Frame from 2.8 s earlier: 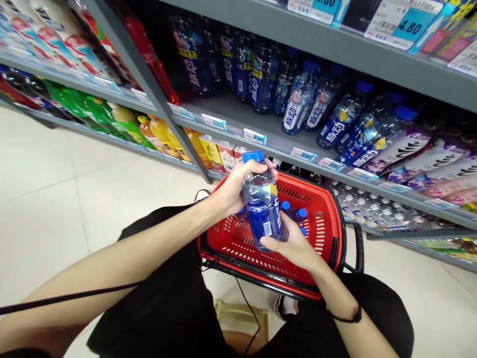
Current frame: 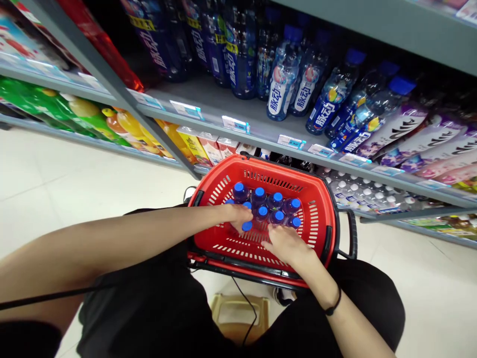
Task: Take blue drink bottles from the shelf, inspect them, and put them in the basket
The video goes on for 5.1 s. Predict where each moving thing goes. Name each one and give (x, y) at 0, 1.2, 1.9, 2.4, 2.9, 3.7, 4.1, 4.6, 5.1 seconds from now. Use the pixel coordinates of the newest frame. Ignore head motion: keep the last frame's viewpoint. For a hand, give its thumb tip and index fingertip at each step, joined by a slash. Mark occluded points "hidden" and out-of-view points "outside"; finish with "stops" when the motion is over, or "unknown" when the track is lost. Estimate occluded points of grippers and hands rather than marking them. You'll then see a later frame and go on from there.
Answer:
blue drink bottle: (248, 229) (233, 218) (228, 216) (218, 224) stops
blue drink bottle: (375, 119) (375, 119) (375, 119) (375, 119) (360, 114) (393, 106) (281, 214) (271, 213) (266, 215)
left hand: (239, 234)/(241, 227) (240, 226)/(236, 221) (246, 215)/(241, 208) (254, 194)/(246, 189) (247, 207)/(242, 199) (270, 199)/(263, 207) (287, 223)/(286, 195) (279, 181)/(275, 179) (274, 200)/(275, 186)
right hand: (264, 242)/(269, 229) (266, 243)/(272, 234) (267, 243)/(272, 237) (365, 155)/(376, 136) (373, 100)/(411, 80) (355, 114)/(404, 88) (269, 229)/(288, 187) (273, 255)/(266, 221) (257, 242)/(266, 219)

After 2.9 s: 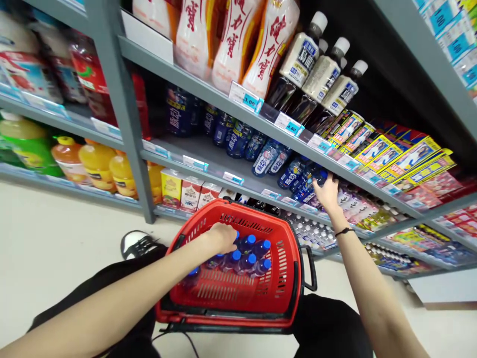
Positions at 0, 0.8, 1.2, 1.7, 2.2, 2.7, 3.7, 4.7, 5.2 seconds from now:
blue drink bottle: (310, 186) (321, 190) (273, 248) (270, 247) (266, 249) (261, 249) (260, 252) stops
left hand: (236, 248)/(230, 242) (266, 237)/(259, 244) (279, 253)/(276, 233) (280, 222)/(271, 222) (277, 234)/(271, 227) (274, 243)/(270, 233) (272, 243)/(270, 238) stops
right hand: (315, 180)/(328, 174) (310, 190)/(326, 181) (263, 262)/(275, 228) (275, 275)/(259, 256) (256, 274)/(257, 256) (249, 281)/(255, 268) (247, 285)/(251, 264) (246, 286)/(250, 267) (246, 286)/(250, 268)

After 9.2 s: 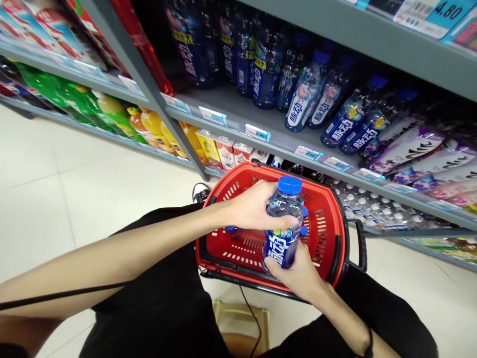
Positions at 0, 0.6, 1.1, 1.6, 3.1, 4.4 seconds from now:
blue drink bottle: (283, 227) (283, 227) (283, 227) (283, 227) (295, 203) (290, 205)
left hand: (297, 226)/(293, 213) (296, 226)/(293, 213) (296, 226)/(293, 213) (296, 227)/(293, 214) (278, 152)/(280, 169) (289, 169)/(290, 174)
right hand: (265, 259)/(273, 245) (264, 260)/(272, 243) (265, 259)/(272, 243) (265, 260)/(272, 242) (316, 230)/(298, 222) (286, 240)/(299, 205)

